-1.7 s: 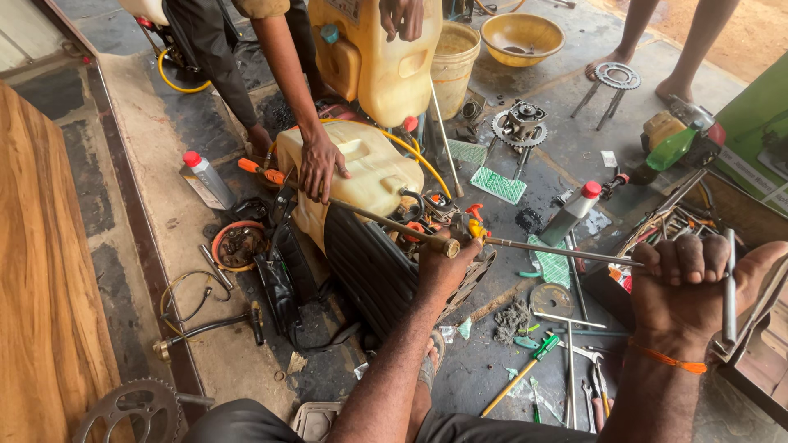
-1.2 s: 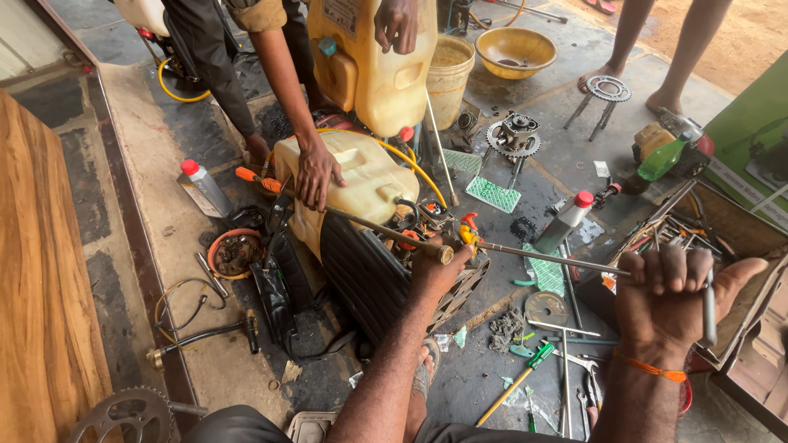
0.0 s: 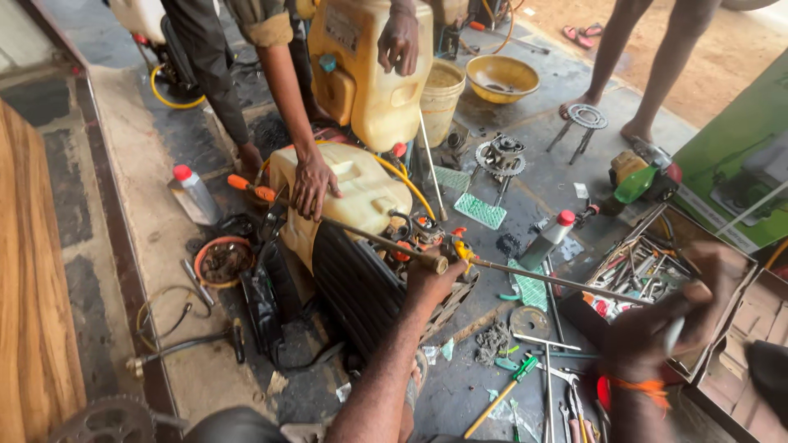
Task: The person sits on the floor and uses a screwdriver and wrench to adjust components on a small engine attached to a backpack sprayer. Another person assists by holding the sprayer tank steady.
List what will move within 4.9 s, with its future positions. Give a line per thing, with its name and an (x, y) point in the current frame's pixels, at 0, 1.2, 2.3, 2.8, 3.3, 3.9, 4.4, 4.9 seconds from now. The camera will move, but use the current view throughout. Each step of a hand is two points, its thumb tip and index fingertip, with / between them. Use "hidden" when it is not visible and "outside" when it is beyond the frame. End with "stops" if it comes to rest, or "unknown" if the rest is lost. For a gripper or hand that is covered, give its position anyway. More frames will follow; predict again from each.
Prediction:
long steel T-handle socket wrench: (576, 285) (574, 277) (565, 303) (586, 369) (482, 381) (500, 385) hidden hidden
round metal engine part with yellow lever: (457, 250) (452, 253) (454, 263) (448, 257) (445, 260) (439, 254) (432, 247) (423, 254)
left hand: (466, 265)/(453, 262) (463, 265)/(455, 257) (466, 276)/(454, 259) (459, 273)/(445, 265) (453, 274)/(440, 262) (450, 269)/(429, 267) (443, 266)/(417, 274) (438, 277)/(432, 256)
right hand: (700, 286)/(709, 256) (658, 258)/(638, 272) (658, 302)/(631, 325) (612, 363)/(600, 376) (522, 401)/(529, 421) outside (566, 428)/(605, 415) (640, 320)/(633, 318)

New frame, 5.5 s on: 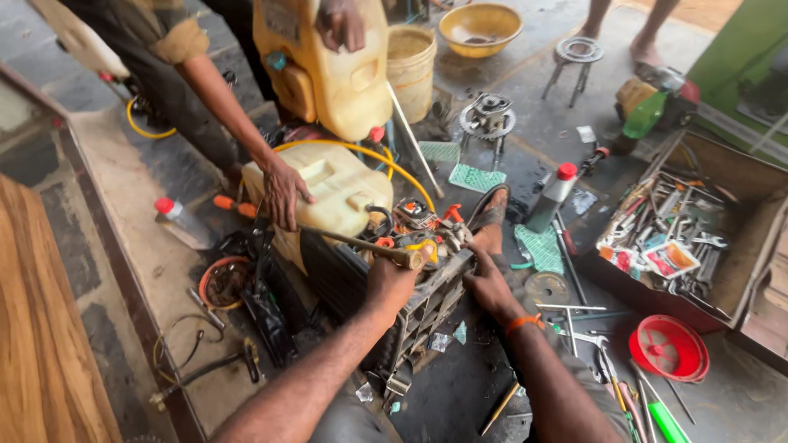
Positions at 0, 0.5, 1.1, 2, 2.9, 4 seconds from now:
backpack sprayer with cream tank and engine: (357, 234) (370, 237) (364, 249) (368, 233) stops
round metal engine part with yellow lever: (420, 250) (411, 276) (437, 309) (436, 309) (413, 309) (420, 321)
left hand: (431, 252)/(417, 262) (418, 279)/(416, 277) (442, 331)/(427, 298) (443, 334)/(429, 308) (428, 325)/(416, 305) (425, 334)/(410, 287)
right hand: (466, 281)/(463, 249) (459, 314)/(462, 290) (469, 313)/(464, 290) (433, 335)/(441, 296) (604, 441)/(611, 438) (656, 267)/(655, 262)

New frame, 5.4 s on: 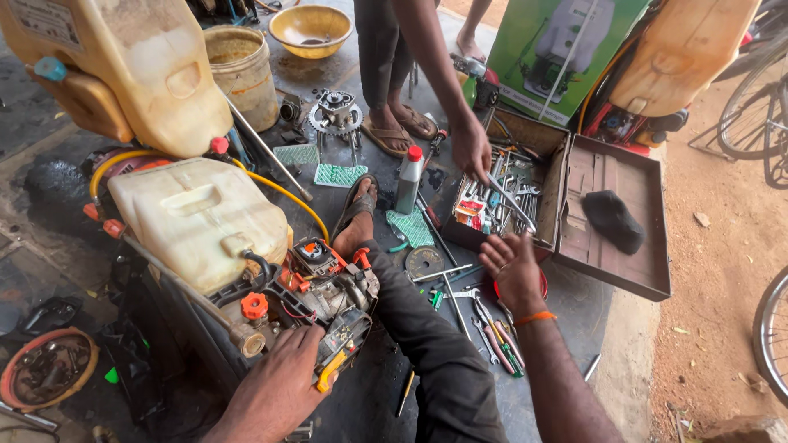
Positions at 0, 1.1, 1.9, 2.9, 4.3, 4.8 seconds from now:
silver ring spanner: (511, 203) (439, 272) hidden (393, 368) (300, 325) (251, 314)
round metal engine part with yellow lever: (332, 359) (337, 369) (352, 359) (374, 399) (345, 346) (327, 338)
left hand: (330, 377)/(318, 331) (332, 377)/(329, 339) (345, 383)/(334, 344) (380, 413)/(350, 356) (357, 363)/(340, 326) (337, 348)/(322, 322)
right hand: (529, 234)/(505, 234) (458, 290)/(446, 288) (387, 310)/(358, 306) (459, 381)/(414, 363) (507, 305)/(515, 284) (475, 389)/(477, 384)

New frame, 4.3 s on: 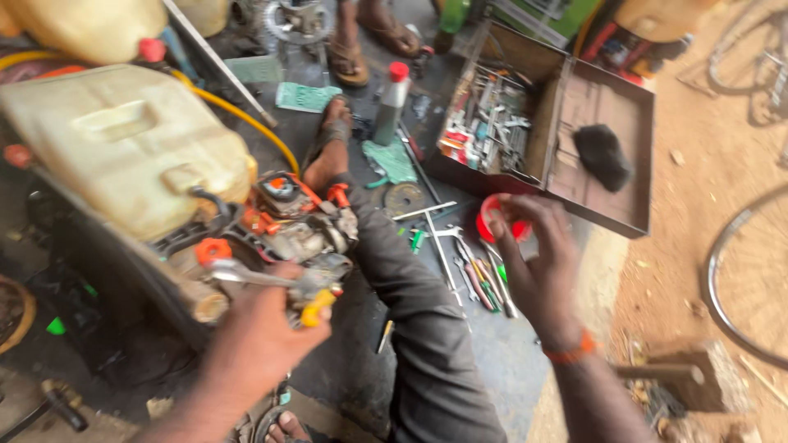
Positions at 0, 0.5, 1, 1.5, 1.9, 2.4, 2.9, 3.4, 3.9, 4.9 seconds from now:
long steel T-handle socket wrench: hidden hidden hidden hidden (475, 273) (464, 287) (448, 319) (449, 312) (455, 314) (469, 295)
silver ring spanner: (256, 277) (198, 267) (200, 263) (224, 255) (241, 250) (248, 241) (247, 237) (241, 237) (253, 248) (253, 239)
round metal engine part with yellow lever: (313, 298) (290, 289) (295, 281) (304, 280) (309, 277) (310, 270) (312, 267) (307, 272) (308, 281) (308, 274)
left hand: (327, 316)/(304, 276) (304, 299)/(283, 271) (314, 288)/(292, 270) (331, 285)/(306, 253) (330, 291)/(292, 250) (331, 287)/(282, 245) (329, 281)/(281, 243) (328, 288)/(293, 255) stops
right hand: (497, 243)/(507, 220) (450, 320)/(452, 315) (475, 290)/(477, 288) (451, 311)/(447, 296) (511, 303)/(510, 293) (532, 347)/(525, 339) (511, 356)/(521, 342) (520, 348)/(524, 332) (529, 338)/(515, 334) (557, 321)/(538, 299)

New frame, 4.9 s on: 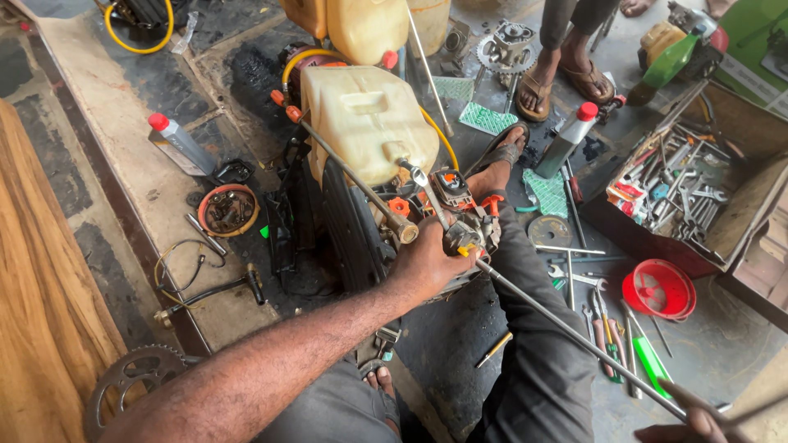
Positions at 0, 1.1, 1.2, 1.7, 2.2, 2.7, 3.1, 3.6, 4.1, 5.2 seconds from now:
long steel T-handle socket wrench: (585, 341) (583, 349) (600, 352) (599, 404) hidden hidden hidden hidden hidden hidden
silver ring spanner: (432, 199) (431, 206) (424, 205) (428, 219) (435, 231) (429, 243) (422, 236) (406, 275) (402, 280) (396, 257)
round metal engine part with yellow lever: (462, 241) (461, 246) (459, 244) (464, 260) (463, 264) (467, 260) (470, 255) (471, 250) (459, 260) (463, 265)
left hand: (475, 257)/(455, 224) (474, 259)/(451, 224) (476, 262)/(451, 223) (473, 281)/(458, 229) (467, 290)/(451, 235) (464, 285)/(458, 241) (465, 292)/(453, 245) (463, 274)/(463, 246) (458, 288)/(461, 261) (456, 255)/(447, 249)
right hand: (690, 404)/(669, 378) (665, 387)/(658, 387) (686, 386)/(678, 387) (620, 410)/(603, 415) (484, 324)/(514, 269) (491, 248)/(479, 239) (474, 277)/(483, 241) (454, 285)/(485, 233) (454, 296)/(476, 252) (466, 291)/(465, 233)

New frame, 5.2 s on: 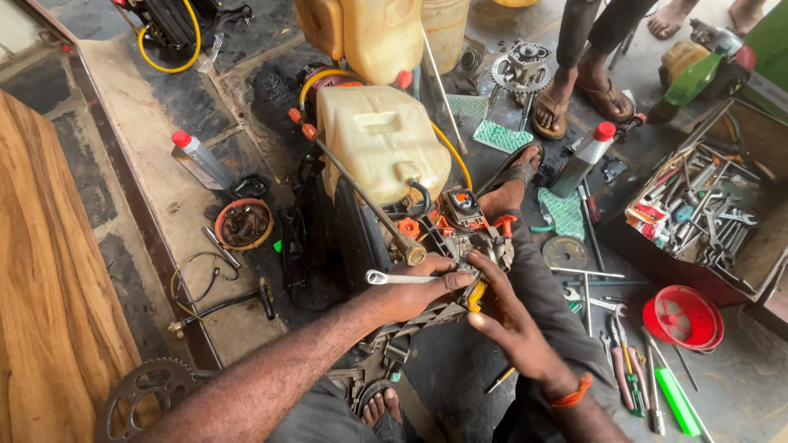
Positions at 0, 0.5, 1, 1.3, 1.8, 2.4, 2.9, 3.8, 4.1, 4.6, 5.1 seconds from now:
silver ring spanner: (405, 279) (406, 285) (413, 289) (413, 286) (410, 281) (405, 275) (415, 336) (308, 366) (308, 366) hidden hidden
round metal engine part with yellow lever: (472, 289) (468, 297) (479, 290) (484, 282) (478, 289) (465, 288) (479, 295) (456, 259) (458, 258) (441, 273) (424, 265)
left hand: (465, 280)/(457, 271) (469, 287)/(459, 285) (473, 291)/(461, 288) (472, 289)/(461, 282) (466, 279)/(459, 280) (460, 269)/(457, 277) (469, 296)/(461, 288) (310, 362)/(313, 381) (316, 369)/(318, 383) (343, 316)/(345, 305) (424, 284)/(405, 251)
right hand: (474, 317)/(474, 258) (468, 312)/(470, 264) (497, 279)/(478, 264) (500, 280)/(489, 260) (457, 317)/(493, 262) (457, 316)/(494, 269) (465, 319)/(487, 264) (465, 290)/(450, 238) (463, 286)/(454, 238) (451, 304)/(422, 246) (444, 288)/(421, 237)

